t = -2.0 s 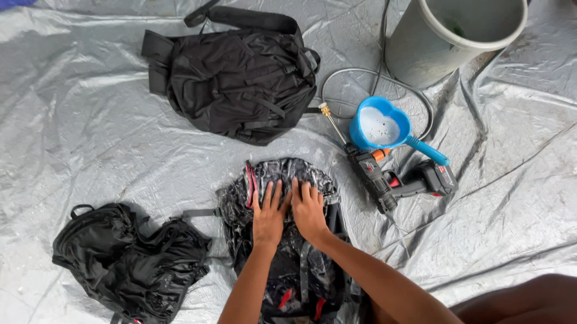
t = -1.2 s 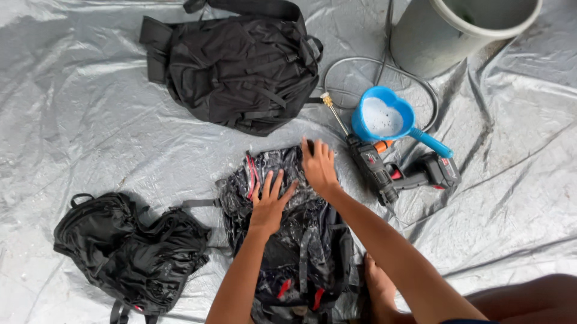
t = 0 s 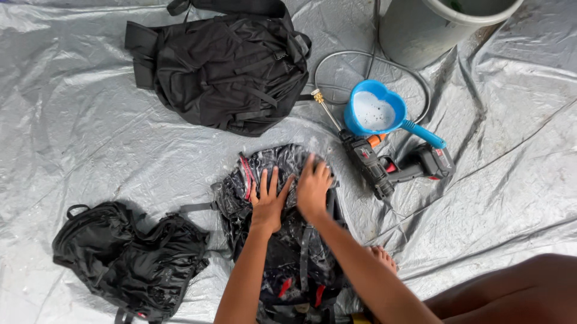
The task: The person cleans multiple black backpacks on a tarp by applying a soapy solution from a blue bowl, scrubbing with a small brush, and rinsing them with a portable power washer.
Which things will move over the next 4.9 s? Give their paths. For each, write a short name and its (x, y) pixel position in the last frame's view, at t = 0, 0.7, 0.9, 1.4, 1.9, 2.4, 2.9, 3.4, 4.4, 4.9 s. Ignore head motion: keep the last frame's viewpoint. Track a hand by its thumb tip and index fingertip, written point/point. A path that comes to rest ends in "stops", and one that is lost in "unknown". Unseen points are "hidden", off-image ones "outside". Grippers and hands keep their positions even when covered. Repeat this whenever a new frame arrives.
dark backpack with red trim and beige padding: (285, 234) (286, 237) (285, 234) (284, 233) (284, 233) (286, 231) (281, 220) stops
small scrub brush: (315, 163) hidden hidden hidden hidden (297, 159) (369, 100) (373, 113) stops
cordless power washer: (376, 171) (376, 171) (376, 171) (376, 171) (376, 171) (376, 171) (376, 171) (390, 170) (371, 183) (369, 186)
left hand: (272, 216)/(291, 177) (281, 217)/(287, 180) (277, 216)/(286, 176) (280, 219)/(284, 174) (295, 227)/(287, 179) (290, 218)/(283, 167) (324, 190)/(306, 157) (357, 183)/(368, 148) (355, 185)/(368, 155) (345, 193)/(346, 166)
right hand: (306, 172)/(313, 155) (287, 187)/(289, 169) (286, 177)/(286, 158) (289, 199)/(289, 181) (276, 169)/(274, 152) (292, 169)/(295, 148) (363, 113)/(373, 91) (367, 157)/(375, 143) (403, 202)/(379, 169) (381, 182)/(379, 177)

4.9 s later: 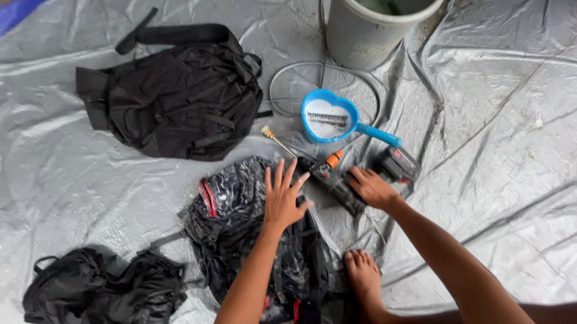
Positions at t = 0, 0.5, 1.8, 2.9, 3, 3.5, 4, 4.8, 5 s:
dark backpack with red trim and beige padding: (252, 238) (259, 243) (235, 207) (229, 181) stops
cordless power washer: (343, 189) (324, 208) (277, 204) (258, 170) (258, 175) (275, 193) (312, 239) (315, 241) (321, 245)
left hand: (312, 201)/(308, 174) (282, 222)/(257, 180) (287, 260)/(262, 216) (274, 217)/(250, 174) (274, 216)/(247, 174) (269, 225)/(245, 180) (273, 236)/(242, 182) (262, 232)/(242, 185) (259, 228)/(244, 180)
right hand: (351, 184)/(348, 179) (331, 201)/(331, 196) (302, 218)/(283, 197) (278, 190)/(263, 160) (280, 193)/(264, 165) (293, 215)/(282, 190) (344, 257)/(322, 232) (341, 253)/(327, 246) (350, 256)/(331, 246)

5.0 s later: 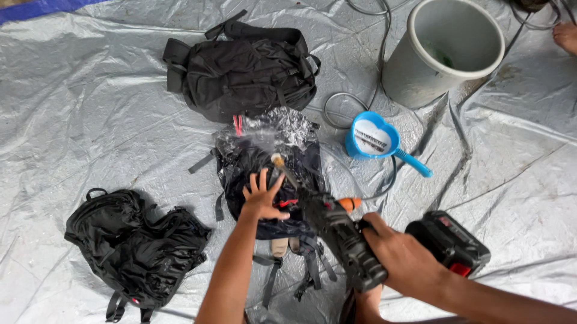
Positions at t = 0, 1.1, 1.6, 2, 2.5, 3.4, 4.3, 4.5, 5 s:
cordless power washer: (350, 243) (347, 256) (346, 233) (338, 212) (340, 218) (355, 236) (329, 246) (335, 234) (361, 249)
left hand: (287, 219)/(283, 174) (243, 184)/(244, 153) (274, 180)/(263, 149) (293, 174)/(285, 148) (289, 200)/(288, 159) (288, 201)/(277, 151) (242, 187)/(242, 177) (276, 209)/(266, 170) (286, 198)/(266, 156)
right hand: (379, 255)/(365, 242) (368, 276)/(363, 265) (374, 247)/(365, 242) (365, 232)/(364, 219) (359, 236)/(362, 227) (385, 254)/(379, 253) (353, 257)/(349, 255) (365, 247)/(361, 244) (388, 266)/(391, 258)

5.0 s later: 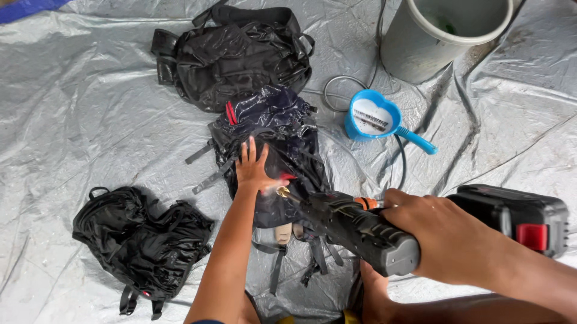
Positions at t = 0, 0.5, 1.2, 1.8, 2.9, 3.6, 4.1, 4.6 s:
cordless power washer: (362, 232) (361, 210) (360, 250) (355, 242) (372, 201) (333, 194) (336, 198) (353, 177)
left hand: (288, 185)/(265, 144) (285, 180)/(285, 155) (283, 182)/(280, 150) (275, 177)/(283, 152) (285, 186)/(278, 155) (287, 195)/(274, 156) (286, 191)/(276, 158) (289, 190)/(279, 162)
right hand: (390, 249)/(394, 240) (387, 226)/(391, 221) (381, 269)/(389, 261) (374, 265)/(383, 255) (405, 222)/(409, 216) (356, 212)/(358, 198) (359, 215)/(357, 199) (378, 192)/(367, 175)

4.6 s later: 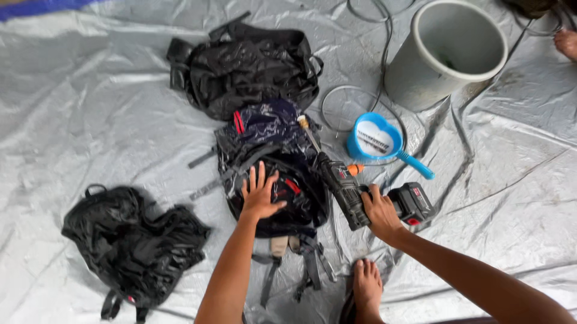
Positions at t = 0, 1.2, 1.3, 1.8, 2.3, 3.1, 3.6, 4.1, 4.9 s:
dark backpack with red trim and beige padding: (272, 167) (270, 164) (270, 164) (269, 166) (278, 162) (270, 169) (265, 173) (266, 181) (267, 182)
left hand: (286, 203)/(278, 174) (331, 212)/(326, 187) (329, 205)/(317, 177) (313, 184)/(311, 182) (291, 190)/(291, 170) (263, 165)/(252, 147) (259, 179)/(237, 159) (263, 186)/(242, 172) (257, 205)/(245, 188)
right hand: (373, 211)/(363, 194) (363, 213)/(358, 192) (351, 205)/(351, 190) (325, 183)/(323, 179) (313, 165)/(286, 179) (272, 156)/(304, 138) (293, 173)/(296, 168) (291, 180)/(290, 150) (293, 172)/(302, 152)

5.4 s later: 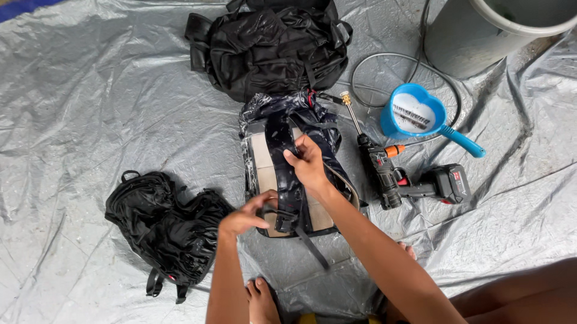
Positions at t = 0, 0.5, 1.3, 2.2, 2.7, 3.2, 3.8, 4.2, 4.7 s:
cordless power washer: (386, 180) (386, 180) (386, 180) (384, 176) (382, 185) (389, 184) (361, 213) (346, 197) (338, 209)
left hand: (265, 226)/(274, 194) (312, 194)/(284, 161) (291, 195)/(279, 160) (387, 167)/(368, 146) (393, 179)/(373, 149) (343, 150)/(333, 130) (303, 175)/(292, 140) (296, 176)/(275, 138) (288, 187)/(274, 151)
right hand: (284, 151)/(295, 150) (328, 148)/(338, 138) (300, 203)/(297, 185) (396, 211)/(393, 180) (395, 201)/(388, 185) (409, 209)/(404, 189) (387, 234)/(385, 222) (366, 233)/(370, 205) (374, 234)/(360, 214)

